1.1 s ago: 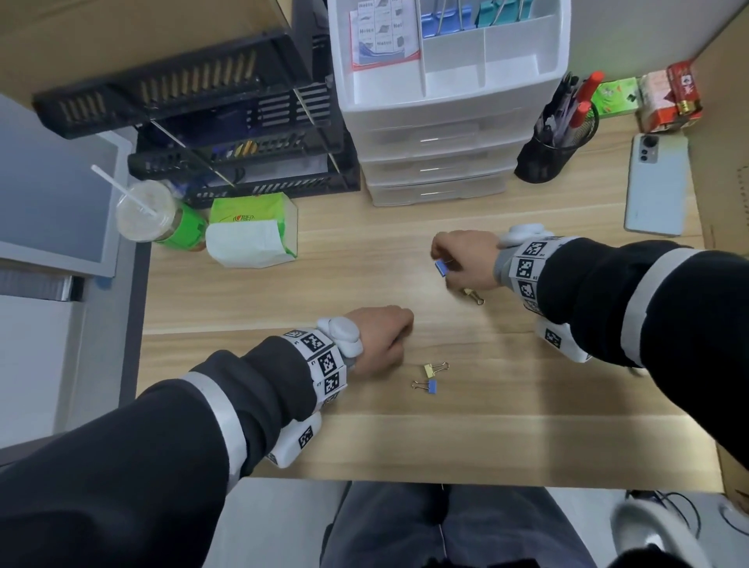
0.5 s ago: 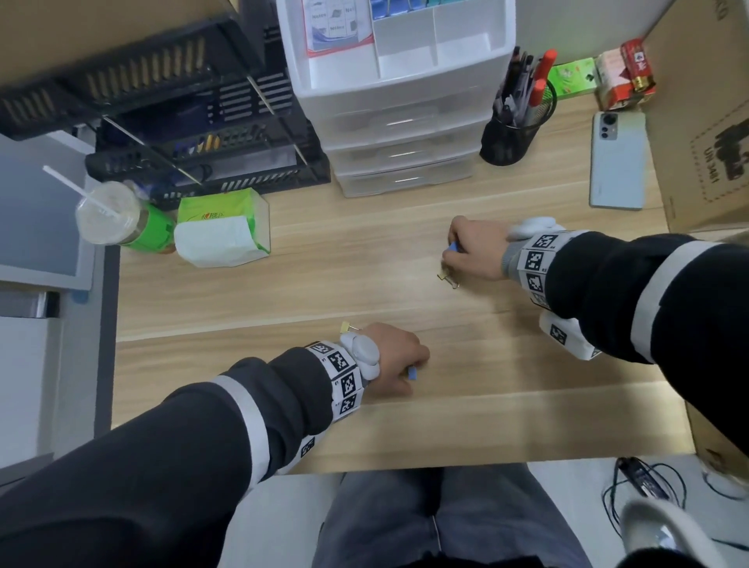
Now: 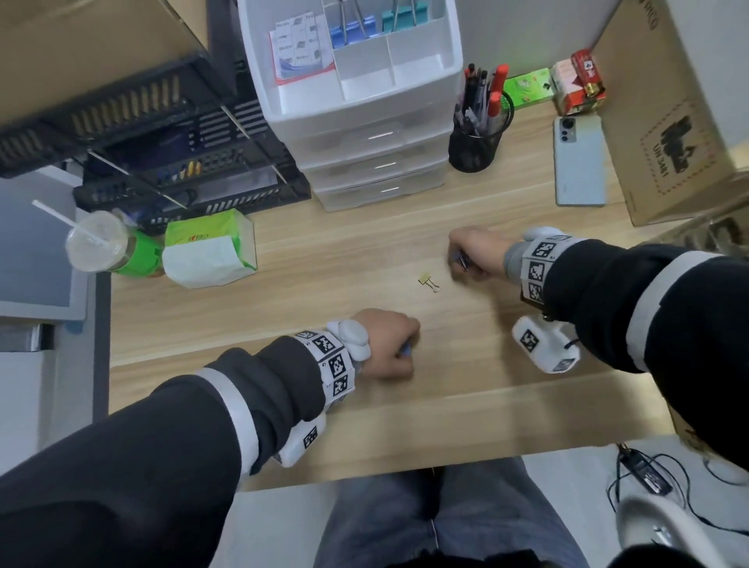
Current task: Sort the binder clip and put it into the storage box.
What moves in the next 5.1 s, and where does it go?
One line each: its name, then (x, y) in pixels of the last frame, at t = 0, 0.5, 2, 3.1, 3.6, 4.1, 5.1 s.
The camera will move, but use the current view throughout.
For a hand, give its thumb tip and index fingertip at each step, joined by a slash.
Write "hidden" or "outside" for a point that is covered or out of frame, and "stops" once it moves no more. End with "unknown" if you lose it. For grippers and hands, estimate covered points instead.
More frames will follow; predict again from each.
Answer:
small blue binder clip: (463, 260) hidden hidden (363, 83) stops
small blue binder clip: (405, 350) (429, 250) hidden hidden (359, 90) stops
small yellow binder clip: (427, 281) (427, 281) (427, 281) (427, 281) (422, 286) (421, 292) (418, 306)
small yellow binder clip: (395, 359) (395, 359) (395, 359) (395, 359) (395, 359) (395, 359) (404, 290)
small yellow binder clip: (336, 339) (336, 339) (336, 339) (336, 339) (336, 339) (338, 339) (387, 285)
left hand: (408, 362)/(405, 353) (432, 261)/(425, 247) (282, 142)/(274, 109) (299, 226)/(302, 218) (326, 337)/(335, 315) (328, 346)/(339, 335) (386, 297)/(391, 248)
right hand: (451, 249)/(455, 258) (404, 247)/(390, 259) (361, 80)/(356, 53) (367, 115)/(364, 119) (423, 283)/(427, 269) (404, 306)/(404, 310) (398, 288)/(397, 292)

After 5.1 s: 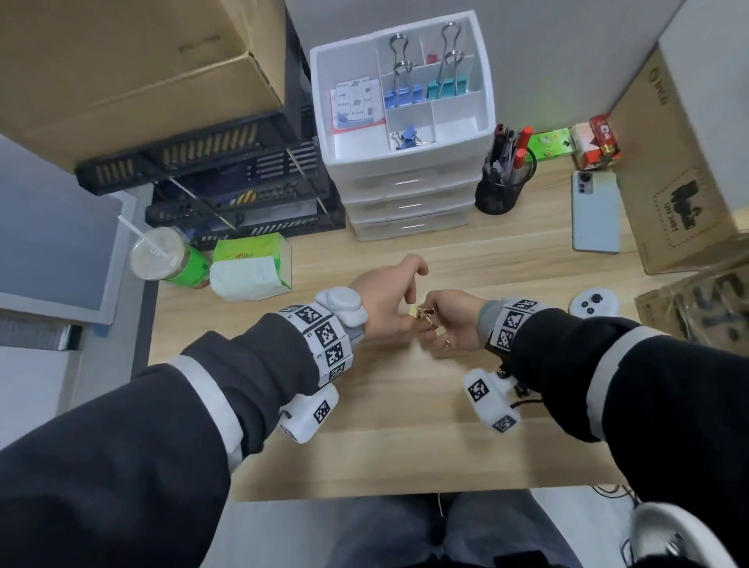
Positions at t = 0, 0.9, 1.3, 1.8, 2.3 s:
small yellow binder clip: (440, 333) hidden hidden (440, 118) (440, 118)
small yellow binder clip: (428, 316) hidden hidden (440, 118) (440, 118)
small yellow binder clip: (413, 310) hidden hidden (440, 118) (440, 118)
left hand: (412, 321)/(419, 277) (428, 270)/(423, 249) (365, 180)/(362, 147) (323, 155)/(332, 158) (343, 152)/(339, 152)
right hand: (422, 315)/(422, 318) (434, 255)/(436, 262) (462, 128)/(459, 135) (465, 105)/(457, 109) (451, 98)/(455, 88)

